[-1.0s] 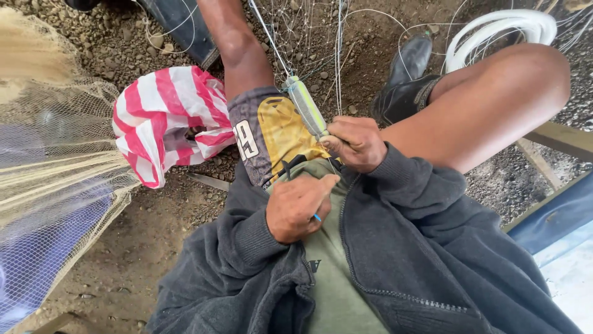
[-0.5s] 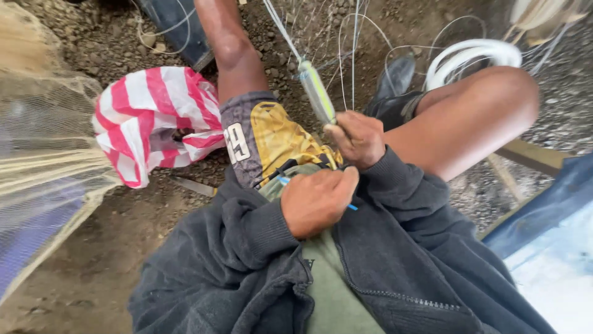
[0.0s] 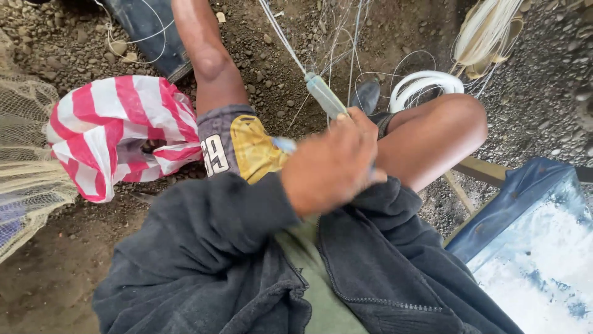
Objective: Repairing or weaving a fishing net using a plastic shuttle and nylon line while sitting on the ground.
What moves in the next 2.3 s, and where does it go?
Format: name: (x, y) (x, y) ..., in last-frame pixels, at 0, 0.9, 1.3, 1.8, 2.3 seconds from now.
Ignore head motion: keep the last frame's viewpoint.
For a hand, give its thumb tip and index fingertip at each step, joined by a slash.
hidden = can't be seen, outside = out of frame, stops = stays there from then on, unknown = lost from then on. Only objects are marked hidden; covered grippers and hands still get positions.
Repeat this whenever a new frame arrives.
blue plastic netting shuttle: (320, 156) (271, 117) (287, 117) (290, 114) (302, 119)
pale green net float on nylon line: (326, 97) (315, 102) (315, 105) (306, 102) (301, 101)
left hand: (386, 162)/(365, 113) (302, 113)/(298, 112) (307, 108)/(304, 111) (322, 125)/(322, 106) (329, 126)/(331, 126)
right hand: (346, 115)/(337, 111) (332, 122)/(323, 132) (327, 126)/(324, 136) (321, 128)/(321, 144) (316, 131)/(317, 140)

